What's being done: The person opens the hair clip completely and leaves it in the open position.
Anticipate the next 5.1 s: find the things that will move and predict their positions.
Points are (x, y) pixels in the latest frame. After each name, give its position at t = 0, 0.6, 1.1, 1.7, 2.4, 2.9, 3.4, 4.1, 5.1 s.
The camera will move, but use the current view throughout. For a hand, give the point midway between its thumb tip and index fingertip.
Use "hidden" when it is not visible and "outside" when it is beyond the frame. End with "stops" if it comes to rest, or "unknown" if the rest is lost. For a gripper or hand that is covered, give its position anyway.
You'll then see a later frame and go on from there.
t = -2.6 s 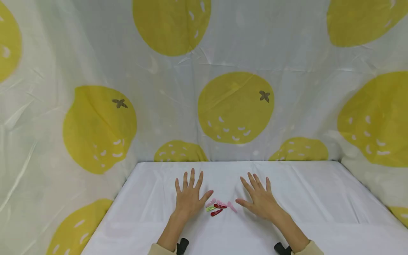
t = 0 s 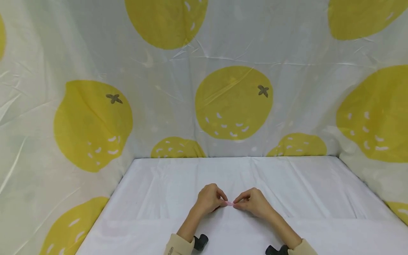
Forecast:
pink snap hair clip: (230, 204) (228, 194) (229, 187) (230, 187) (230, 185) (229, 185) (227, 186) (224, 171) (223, 172)
left hand: (223, 204) (220, 195) (221, 190) (222, 189) (222, 187) (221, 188) (219, 189) (215, 172) (214, 174)
right hand: (230, 207) (229, 196) (230, 188) (231, 189) (231, 188) (231, 188) (228, 190) (225, 173) (225, 175)

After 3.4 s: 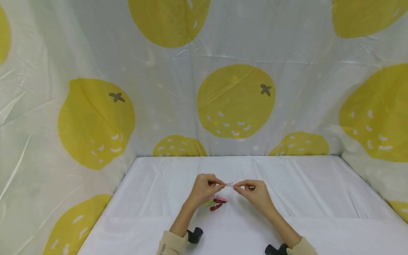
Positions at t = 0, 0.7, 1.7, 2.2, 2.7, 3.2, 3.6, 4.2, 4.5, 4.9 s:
pink snap hair clip: (229, 185) (225, 169) stops
left hand: (221, 187) (217, 171) (216, 172) (208, 180) (213, 199) (215, 204) stops
right hand: (230, 188) (227, 171) (226, 173) (228, 179) (224, 196) (222, 203) stops

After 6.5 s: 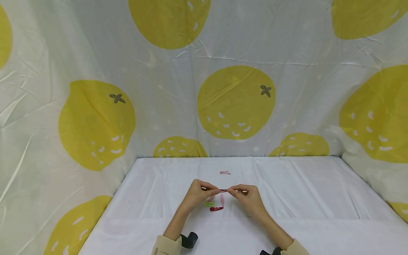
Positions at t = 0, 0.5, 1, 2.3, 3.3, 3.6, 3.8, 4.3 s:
red snap hair clip: (224, 190) (225, 190) (225, 190) (224, 188) (225, 178) stops
left hand: (216, 193) (217, 193) (218, 193) (217, 191) (216, 178) stops
right hand: (224, 192) (226, 193) (226, 194) (225, 192) (227, 182) (226, 178) stops

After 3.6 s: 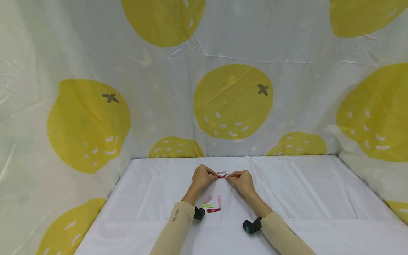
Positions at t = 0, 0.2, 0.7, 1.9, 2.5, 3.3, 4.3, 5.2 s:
pink snap hair clip: (219, 201) (219, 201) (219, 201) (219, 201) (219, 201) (218, 203) (218, 200) (222, 192)
left hand: (213, 177) (213, 177) (213, 177) (204, 191) (210, 202) (211, 203) (209, 200) (214, 193)
right hand: (223, 179) (223, 178) (224, 178) (229, 187) (218, 204) (217, 207) (218, 203) (221, 196)

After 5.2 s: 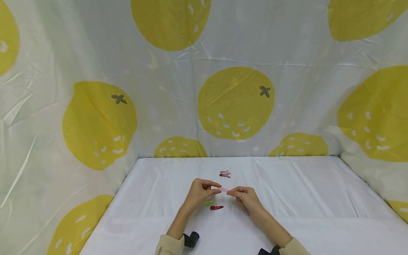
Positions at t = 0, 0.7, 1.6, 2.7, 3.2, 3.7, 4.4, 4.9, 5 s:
pink snap hair clip: (224, 190) (224, 189) (225, 189) (225, 191) (224, 189) (224, 180) stops
left hand: (217, 191) (217, 190) (218, 191) (217, 193) (216, 190) (216, 180) (214, 179) (210, 200) (210, 206)
right hand: (224, 194) (224, 191) (225, 192) (224, 193) (224, 193) (225, 183) (225, 181) (223, 195) (220, 201)

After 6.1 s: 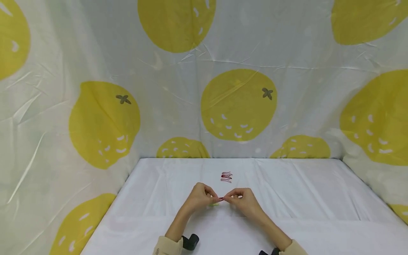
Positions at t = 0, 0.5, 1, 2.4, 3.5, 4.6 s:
red snap hair clip: (221, 199) (223, 197) (223, 195) (223, 192) (224, 191) (226, 183)
left hand: (214, 202) (215, 200) (216, 198) (217, 192) (216, 191) (217, 183)
right hand: (220, 200) (222, 198) (222, 196) (222, 193) (225, 194) (227, 186)

